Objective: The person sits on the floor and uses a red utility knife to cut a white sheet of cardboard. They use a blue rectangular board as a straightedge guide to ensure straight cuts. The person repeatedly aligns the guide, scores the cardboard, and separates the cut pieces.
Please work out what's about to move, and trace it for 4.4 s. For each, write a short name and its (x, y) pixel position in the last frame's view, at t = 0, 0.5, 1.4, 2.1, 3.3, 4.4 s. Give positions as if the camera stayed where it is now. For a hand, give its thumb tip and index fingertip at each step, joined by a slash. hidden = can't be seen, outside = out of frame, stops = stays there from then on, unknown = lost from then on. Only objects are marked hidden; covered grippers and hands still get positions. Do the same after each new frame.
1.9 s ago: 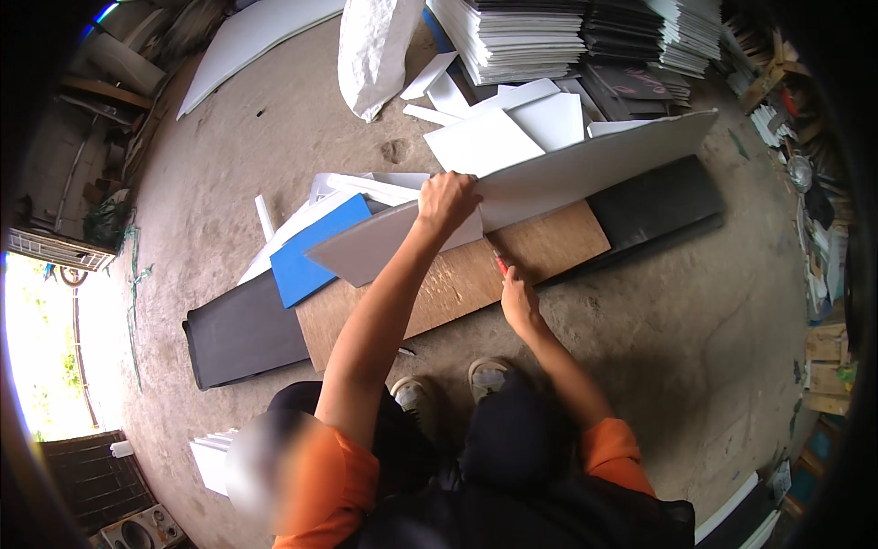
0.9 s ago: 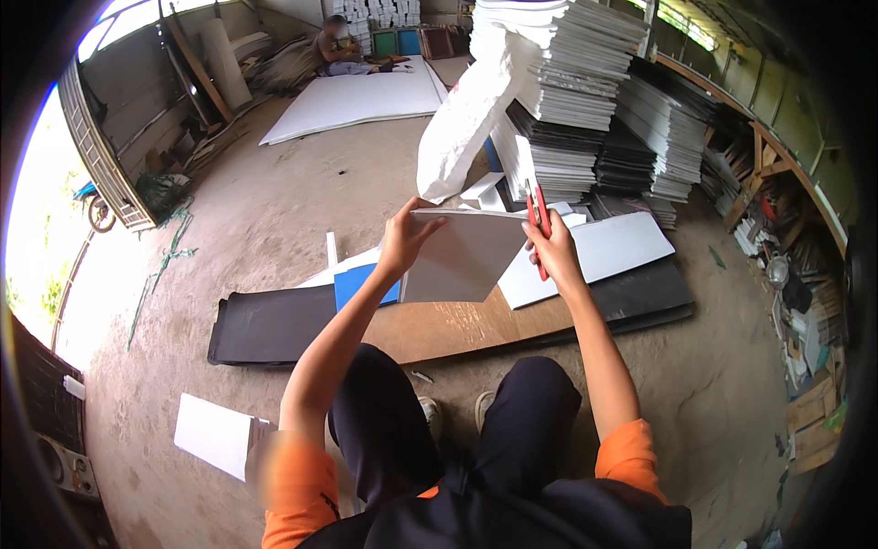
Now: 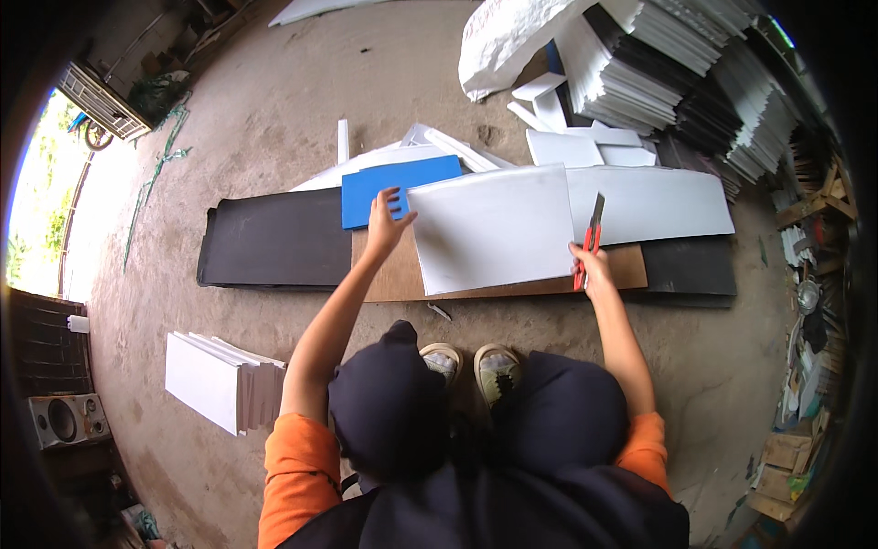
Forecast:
red utility knife: (590, 244) (590, 278) (533, 226) (572, 215) (575, 225) (575, 225)
blue rectangular board: (398, 188) (398, 188) (387, 181) (475, 223) (480, 248) (486, 217)
short white cardboard piece: (492, 229) (508, 269) (474, 246) (474, 246) (481, 201) (490, 178)
left hand: (420, 214)/(402, 194) (457, 276)/(439, 254) (350, 195)/(319, 200) (410, 246)/(392, 239) (423, 240)/(408, 235) (473, 198)/(466, 155)
right hand: (572, 243)/(577, 247) (573, 294)/(583, 291) (539, 253)/(546, 229) (577, 229)/(582, 220) (543, 258)/(554, 235) (513, 192)/(515, 172)

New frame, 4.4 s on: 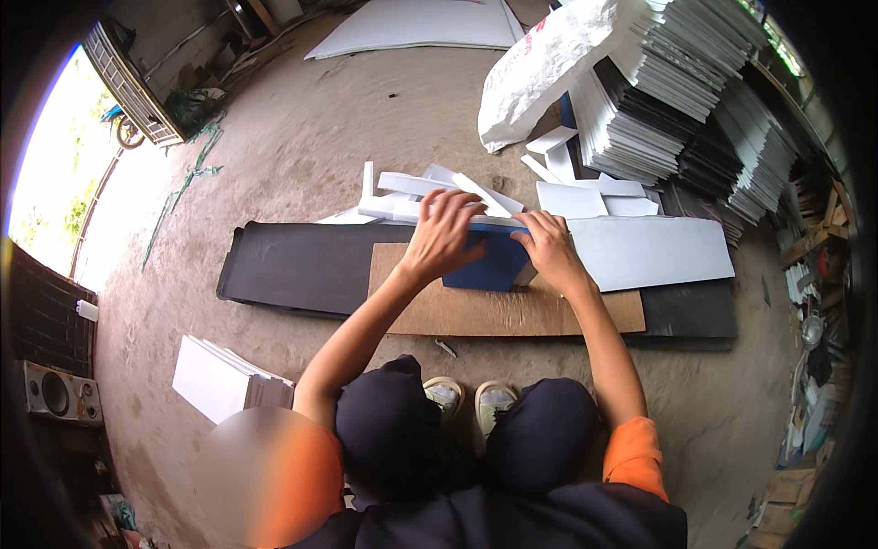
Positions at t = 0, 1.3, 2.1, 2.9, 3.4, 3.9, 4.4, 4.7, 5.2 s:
blue rectangular board: (490, 258) (487, 239) (477, 249) (484, 269) (469, 293) (465, 293) (462, 297) stops
short white cardboard piece: (494, 222) (488, 199) (471, 209) (484, 317) (471, 331) (480, 325) stops
left hand: (479, 240)/(474, 201) (457, 231)/(447, 203) (457, 240)/(443, 212) (411, 256)/(407, 242) (407, 288)/(400, 275) (405, 291)/(396, 274) (402, 289)/(392, 276) stops
right hand: (514, 235)/(517, 218) (529, 221)/(542, 195) (499, 230)/(500, 204) (545, 266)/(544, 268) (528, 298)/(540, 280) (525, 300)/(534, 281) stops

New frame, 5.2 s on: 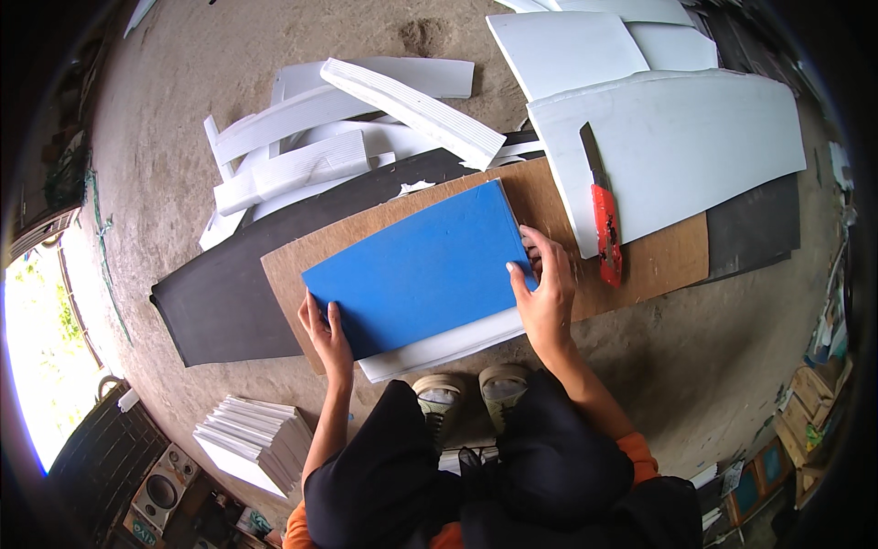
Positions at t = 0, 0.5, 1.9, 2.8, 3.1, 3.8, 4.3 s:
red utility knife: (604, 220) (604, 220) (577, 230) (553, 221) (544, 216) (574, 216) (557, 235)
left hand: (330, 304)/(309, 287) (397, 271)/(374, 228) (353, 264)/(299, 270) (351, 296)/(306, 280) (365, 289)/(322, 268) (485, 203)/(463, 177) (501, 204)/(475, 175)
right hand: (516, 268)/(527, 231) (511, 261)/(534, 216) (540, 247)/(561, 241) (514, 245)/(541, 226) (513, 243)/(544, 218) (546, 223)/(542, 230) (549, 238)/(536, 262)

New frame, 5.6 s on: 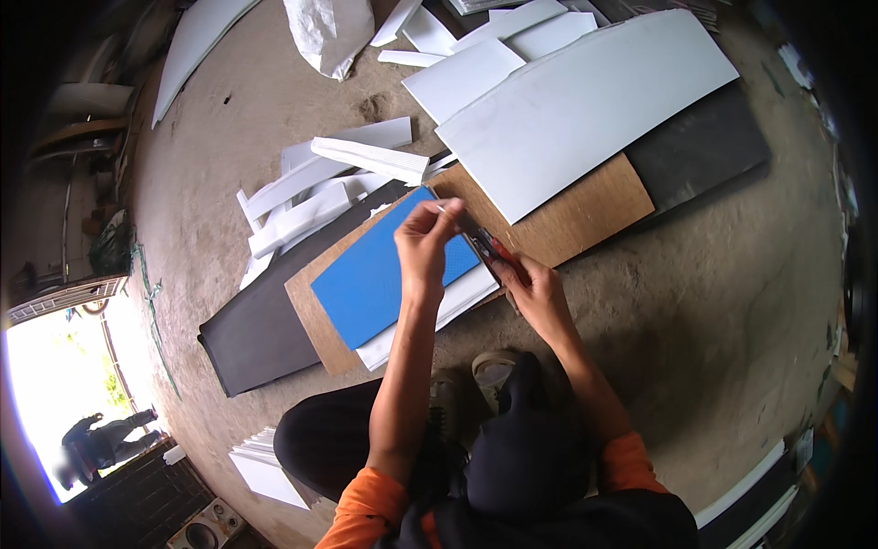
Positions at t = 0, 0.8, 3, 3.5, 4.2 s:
red utility knife: (494, 248) (492, 242) (444, 204) (465, 232) (441, 201)
left hand: (457, 203)/(457, 208) (453, 228)/(446, 215) (471, 271)/(429, 211) stops
right hand: (496, 264)/(500, 267) (494, 257)/(503, 251) (460, 233)/(462, 199) (478, 256)/(482, 238) (457, 226)/(457, 197)

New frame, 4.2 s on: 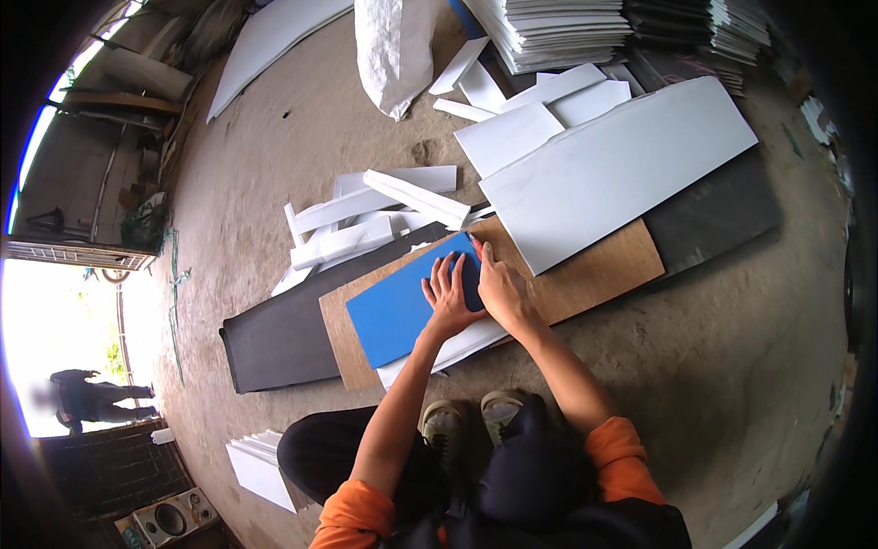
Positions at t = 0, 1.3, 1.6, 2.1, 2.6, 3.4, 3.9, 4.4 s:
red utility knife: (477, 247) (522, 318) (501, 259) (477, 240) (489, 260) (522, 315) (482, 246) (475, 239)
right hand: (488, 271)/(491, 245) (534, 345)/(539, 318) (515, 290)/(518, 257) (483, 265)/(484, 236) (497, 284)/(497, 259) (540, 342)/(531, 307) (495, 269)/(490, 235) (483, 266)/(484, 238)

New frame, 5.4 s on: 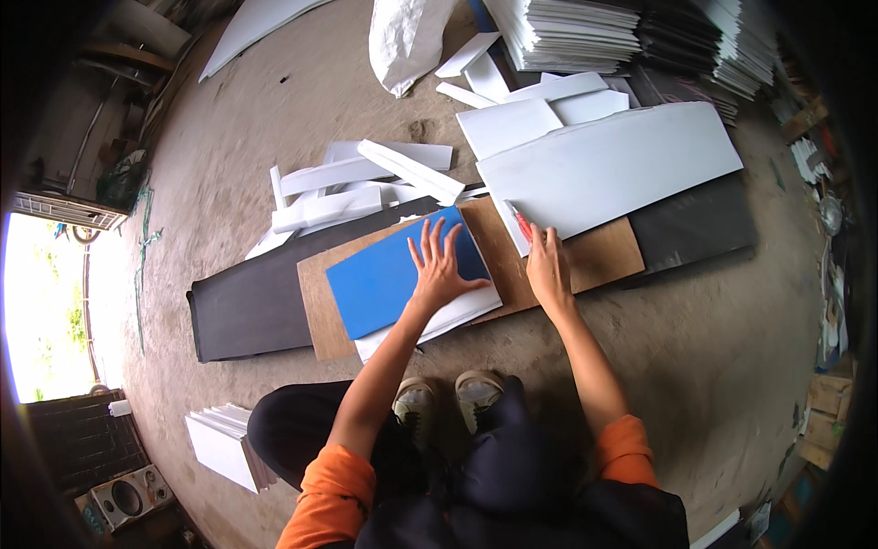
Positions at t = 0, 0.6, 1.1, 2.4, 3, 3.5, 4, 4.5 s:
red utility knife: (524, 228) (544, 251) (544, 251) (544, 251) (544, 251) (544, 251) (520, 232) (529, 254)
blue rectangular board: (403, 272) (377, 263) (318, 256) stops
short white cardboard piece: (450, 312) (450, 312) (424, 292) (391, 340) (398, 290) (361, 260) (369, 267) (365, 270)
left hand: (486, 284)/(455, 226) (456, 268)/(443, 244) (452, 229)/(435, 211) (413, 207)/(399, 171) (425, 186)/(404, 156) (462, 199)/(453, 182) (473, 217)/(463, 192) (464, 221)/(452, 192)
right hand: (533, 247)/(536, 223) (477, 248)/(478, 219) (471, 248)/(477, 219) (474, 244)/(480, 182) (470, 199)/(470, 179) (480, 210)/(475, 207) (531, 250)/(539, 228) (529, 265)/(528, 237)

